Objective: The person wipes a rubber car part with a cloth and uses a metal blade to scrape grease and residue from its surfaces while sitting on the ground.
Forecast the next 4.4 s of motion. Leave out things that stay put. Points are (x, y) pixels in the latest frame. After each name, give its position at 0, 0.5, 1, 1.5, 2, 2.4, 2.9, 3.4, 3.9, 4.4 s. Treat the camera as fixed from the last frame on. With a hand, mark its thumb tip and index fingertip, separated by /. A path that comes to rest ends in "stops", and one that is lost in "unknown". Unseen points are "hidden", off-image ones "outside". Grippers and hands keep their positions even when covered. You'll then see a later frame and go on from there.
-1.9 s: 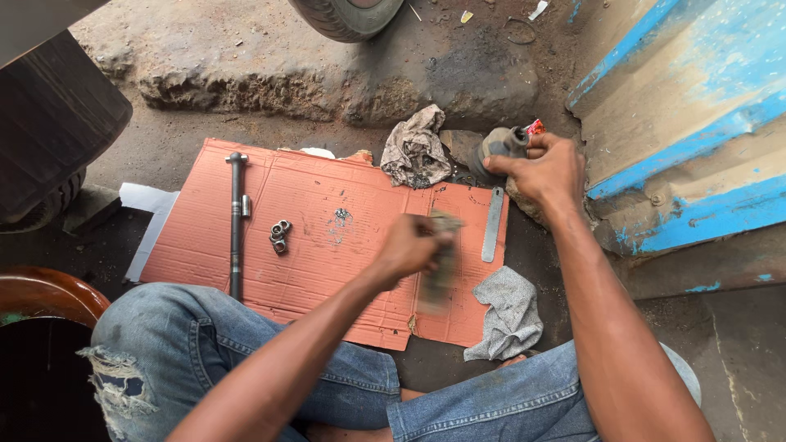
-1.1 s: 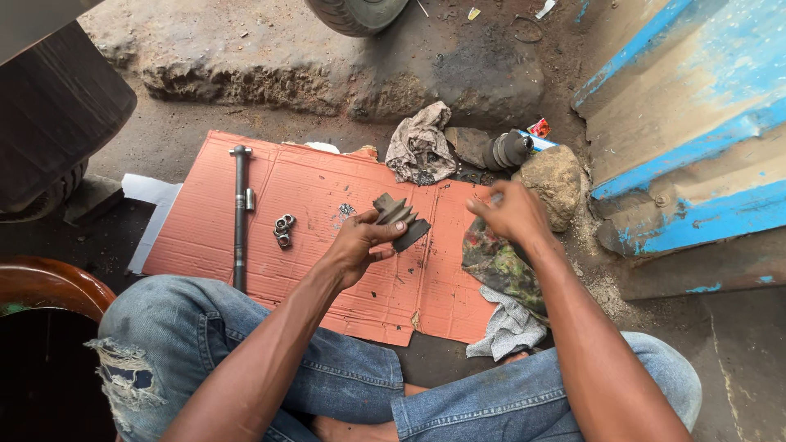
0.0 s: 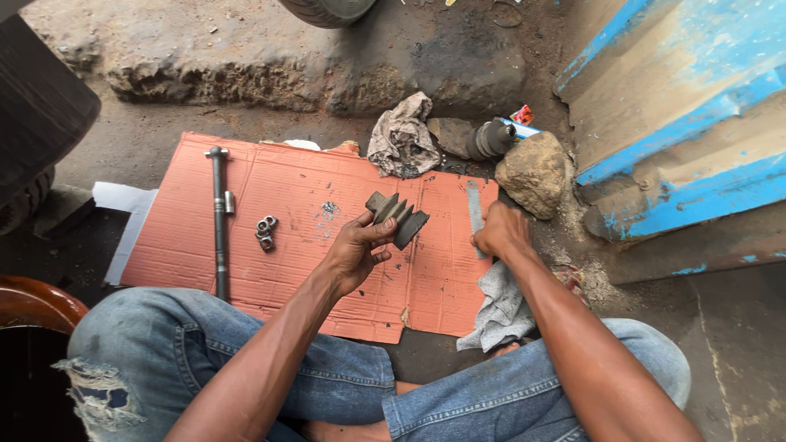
black ribbed rubber boot: (398, 217) (395, 224) (398, 227) (389, 221) (390, 226) (378, 228) (398, 235) (392, 225) (395, 208) (380, 213)
camouflage cloth: (570, 280) (570, 280) (570, 280) (570, 280) (545, 293) (396, 227) (417, 235) (413, 247) (413, 247) (466, 202)
flat metal blade: (475, 219) (486, 184) (472, 192) (453, 212) stops
left hand: (392, 221)/(395, 216) (378, 208)/(396, 216) (385, 218)/(398, 220) (377, 212)/(385, 220) (384, 217)/(391, 221) (386, 215)/(396, 227) (392, 217)/(406, 223) (376, 207)/(395, 209) (399, 220)/(390, 185) (379, 203)/(383, 200)
right hand: (474, 243)/(489, 218) (465, 203)/(465, 193) (452, 196)/(449, 201) (490, 258)/(512, 248) (548, 237)/(551, 241) (402, 253)/(390, 232) (419, 231)/(411, 211) (418, 227)/(408, 231) (414, 238)/(400, 248) (482, 192)/(453, 199)

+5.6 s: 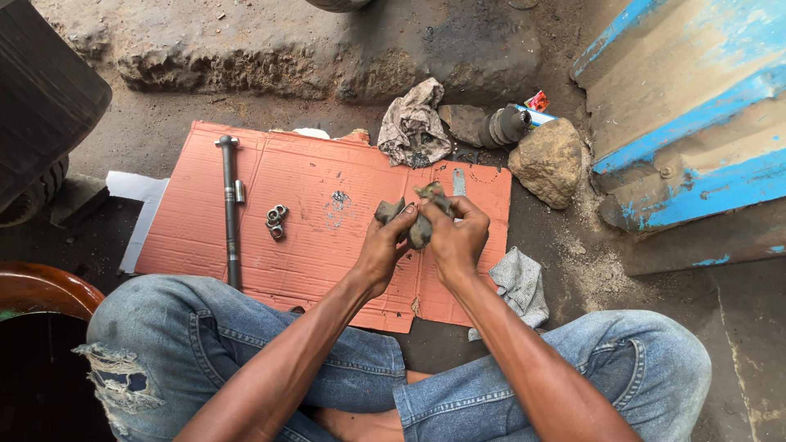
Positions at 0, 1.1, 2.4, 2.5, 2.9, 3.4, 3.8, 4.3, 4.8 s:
black ribbed rubber boot: (393, 217) (388, 219) (385, 213) (385, 213) (385, 212) (387, 219) (391, 223) (393, 225) (392, 235)
camouflage cloth: (426, 211) (397, 234) (414, 217) (414, 216) (456, 188) (513, 194) stops
flat metal blade: (459, 184) (459, 184) (459, 184) (459, 184) (459, 184) (459, 184) (451, 210) (447, 209) (449, 198)
left hand: (410, 211)/(415, 214) (382, 198)/(410, 210) (366, 193)/(404, 194) (367, 195)/(406, 197) (362, 195)/(401, 197) (365, 198)/(389, 208) (369, 202)/(400, 215) (372, 207)/(399, 210) (386, 210)/(386, 197)
right hand: (424, 205)/(426, 206) (409, 257)/(397, 243) (412, 227)/(414, 200) (427, 222)/(417, 200) (453, 199)/(459, 176) (472, 230)/(480, 218) (465, 238)/(474, 219) (456, 233)/(458, 224) (431, 212)/(429, 211)

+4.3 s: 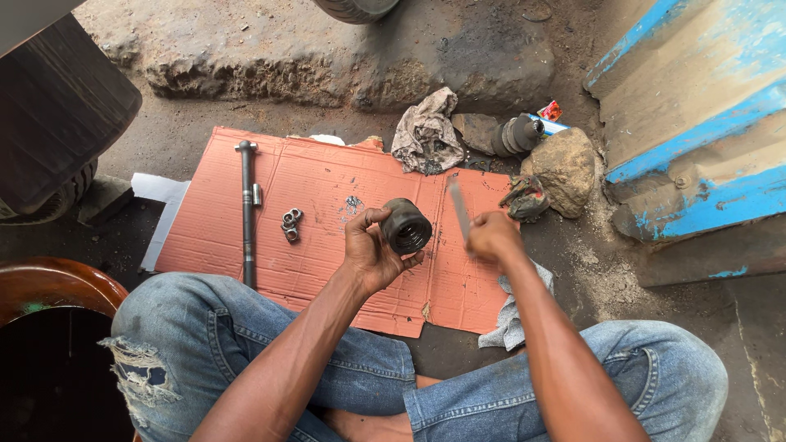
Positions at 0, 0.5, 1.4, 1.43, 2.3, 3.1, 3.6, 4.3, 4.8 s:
black ribbed rubber boot: (405, 227) (404, 237) (395, 241) (395, 241) (389, 237) (402, 230) (403, 225) (394, 228) (392, 226)
flat metal blade: (461, 211) (465, 199) (451, 203) (447, 203) (447, 204) (470, 193) (469, 196) (456, 195) (448, 199)
left hand: (385, 208)/(411, 212) (398, 211)/(398, 200) (384, 217)/(394, 197) (384, 217)/(394, 197) (378, 214)/(389, 198) (397, 214)/(394, 199) (408, 215)/(393, 202) (402, 212)/(382, 197) (400, 211)/(379, 196)
right hand: (467, 237)/(468, 228) (442, 215)/(441, 214) (427, 217)/(428, 221) (426, 218)/(427, 221) (427, 220)/(425, 223) (440, 209)/(439, 210) (442, 211)/(441, 210) (427, 219)/(428, 218) (424, 219)/(424, 219)

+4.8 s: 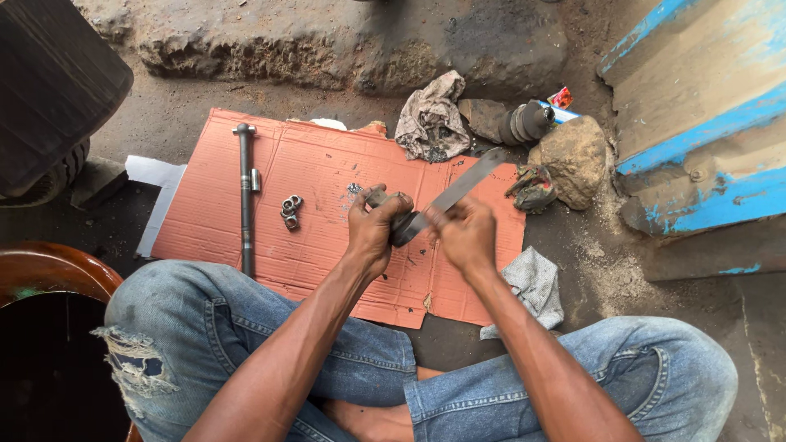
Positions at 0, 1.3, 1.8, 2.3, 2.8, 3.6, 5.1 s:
black ribbed rubber boot: (395, 217) (400, 215) (400, 216) (418, 213) (414, 219) (420, 229) (415, 221)
flat metal blade: (456, 192) (457, 190) (459, 184) (483, 172) (500, 173) (458, 181) (473, 183)
left hand: (404, 202)/(382, 186) (424, 209)/(392, 183) (421, 202)/(390, 184) (432, 229)/(410, 179) (430, 247)/(411, 184) (422, 244)/(425, 189) (428, 241)/(418, 183)
right hand: (428, 211)/(428, 210) (428, 209)/(431, 212) (429, 210)/(430, 213) (451, 196)/(450, 197) (464, 190)/(461, 192) (434, 208)/(435, 209) (445, 203)/(444, 205)

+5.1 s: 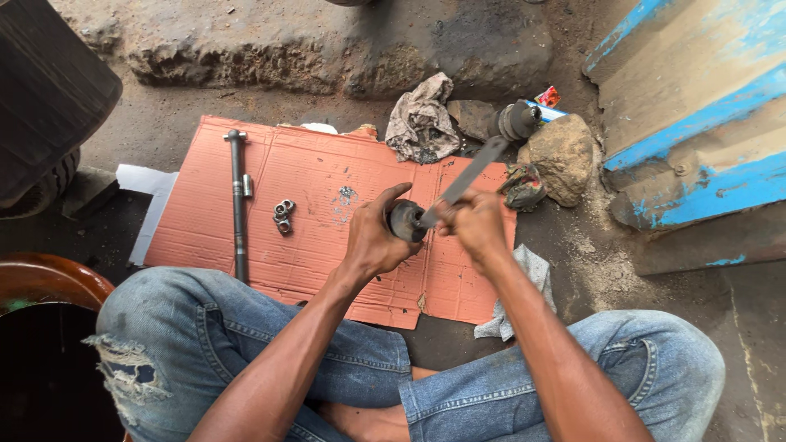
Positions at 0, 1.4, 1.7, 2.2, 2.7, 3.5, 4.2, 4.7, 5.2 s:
black ribbed rubber boot: (407, 221) (392, 223) (391, 223) (390, 226) (388, 219) (386, 225) (389, 217) stops
flat metal blade: (463, 182) (456, 191) (455, 189) (457, 188) (451, 187) (437, 192) (452, 184) (455, 183) (447, 186)
left hand: (420, 241)/(408, 183) (385, 195)/(380, 181) (382, 194)/(373, 181) (380, 199)/(377, 180) (378, 193)/(374, 184) (381, 195)/(377, 194) (399, 203)/(367, 183) stops
right hand: (436, 203)/(436, 204) (427, 212)/(423, 212) (429, 210)/(425, 210) (430, 207)/(427, 210) (418, 213)/(417, 210) stops

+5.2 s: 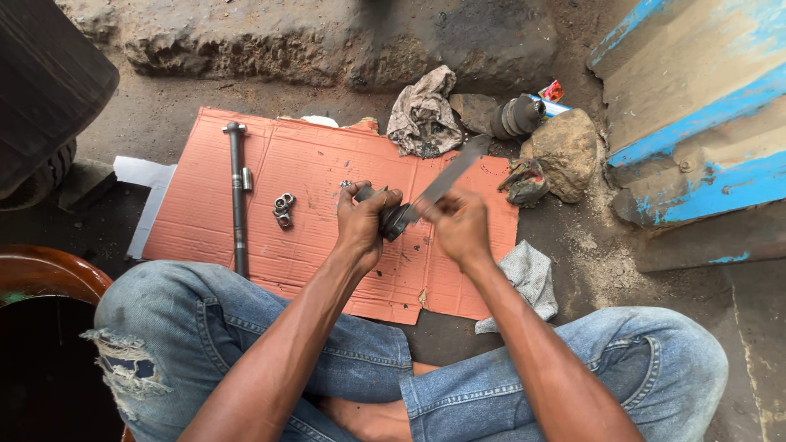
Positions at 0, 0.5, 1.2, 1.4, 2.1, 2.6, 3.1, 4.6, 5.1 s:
black ribbed rubber boot: (387, 212) (398, 218) (398, 217) (401, 222) (396, 222) (392, 210) (389, 206) (381, 203) (392, 209)
flat metal blade: (447, 179) (464, 176) (460, 179) (455, 179) (433, 193) (473, 177) (450, 193) (446, 201) (489, 173)
left hand: (396, 195)/(369, 182) (390, 188)/(395, 194) (385, 186)/(393, 194) (387, 184)/(399, 199) (379, 184)/(391, 202) (369, 180)/(388, 190) (361, 181)/(380, 188) (348, 184)/(371, 187) (399, 188)/(360, 175)
right hand: (418, 206)/(419, 204) (433, 193)/(431, 193) (429, 195)/(430, 193) (420, 200)/(421, 197) (403, 220)/(402, 212) (437, 197)/(439, 193) (424, 206)/(424, 203) (408, 212)/(408, 214) (455, 184)/(455, 190)

